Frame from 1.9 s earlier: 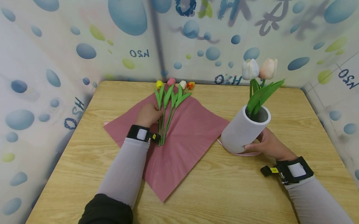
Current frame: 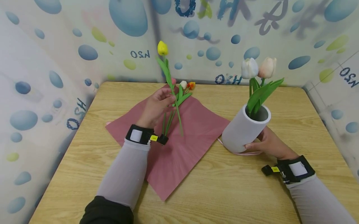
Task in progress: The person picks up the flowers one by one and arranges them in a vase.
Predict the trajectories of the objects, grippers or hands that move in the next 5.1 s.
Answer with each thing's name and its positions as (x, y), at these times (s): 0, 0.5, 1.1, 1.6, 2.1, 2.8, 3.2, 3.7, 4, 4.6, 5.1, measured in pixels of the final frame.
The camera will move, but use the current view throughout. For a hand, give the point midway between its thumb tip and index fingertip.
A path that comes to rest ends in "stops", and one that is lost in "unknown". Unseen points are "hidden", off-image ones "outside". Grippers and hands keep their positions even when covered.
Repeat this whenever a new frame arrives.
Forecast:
yellow tulip: (172, 86) (174, 82) (188, 77) (200, 74) (210, 70) (236, 73) (246, 81) (255, 90) (252, 101) (266, 115) (266, 115)
left hand: (172, 94) (177, 90) (191, 82) (202, 78) (216, 78) (240, 94) (244, 101) (246, 106) (246, 108) (232, 103) (189, 92)

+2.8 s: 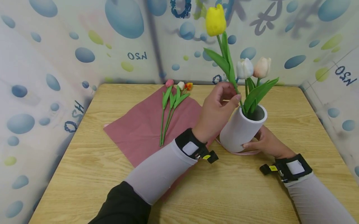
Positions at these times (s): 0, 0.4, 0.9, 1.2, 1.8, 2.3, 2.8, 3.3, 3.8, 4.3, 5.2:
yellow tulip: (231, 73) (241, 81) (250, 90) (247, 101) (262, 114) stops
left hand: (236, 94) (240, 100) (242, 106) (242, 108) (229, 103) (185, 93) (161, 94) (160, 108) (161, 115) (159, 115) (159, 105)

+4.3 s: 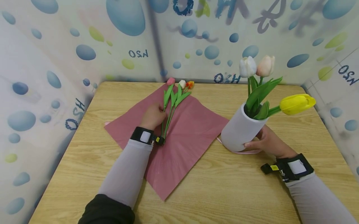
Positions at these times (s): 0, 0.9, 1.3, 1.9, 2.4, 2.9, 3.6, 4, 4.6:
pink tulip: (164, 108) (164, 102) (164, 92) (165, 89) (164, 87) (163, 84) (176, 86) (187, 77) (200, 71)
left hand: (160, 113) (160, 104) (162, 98) (164, 96) (166, 94) (166, 91) (179, 92) (192, 83) (209, 77)

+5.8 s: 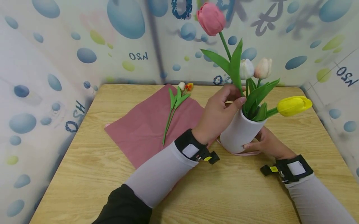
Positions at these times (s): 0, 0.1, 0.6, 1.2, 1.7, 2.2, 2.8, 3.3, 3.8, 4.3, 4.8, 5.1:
pink tulip: (236, 79) (240, 83) (249, 92) (250, 105) (247, 108) stops
left hand: (242, 97) (245, 98) (248, 108) (246, 111) (231, 112) (196, 101) (170, 105) (169, 112) (171, 112) (173, 116) (173, 118) (175, 114)

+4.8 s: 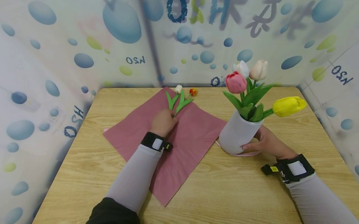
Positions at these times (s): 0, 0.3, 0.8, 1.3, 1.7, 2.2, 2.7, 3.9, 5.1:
orange-yellow tulip: (176, 114) (177, 112) (179, 106) (179, 97) (179, 94) (176, 90) (178, 85) (220, 70) (257, 104)
left hand: (171, 120) (173, 116) (174, 109) (176, 103) (179, 102) (178, 98) (183, 91) (225, 81) (241, 105)

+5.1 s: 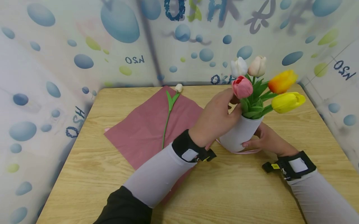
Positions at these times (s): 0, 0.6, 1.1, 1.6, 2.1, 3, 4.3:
left hand: (239, 102) (226, 97) (182, 94) (164, 100) (165, 114) (165, 117) (172, 108)

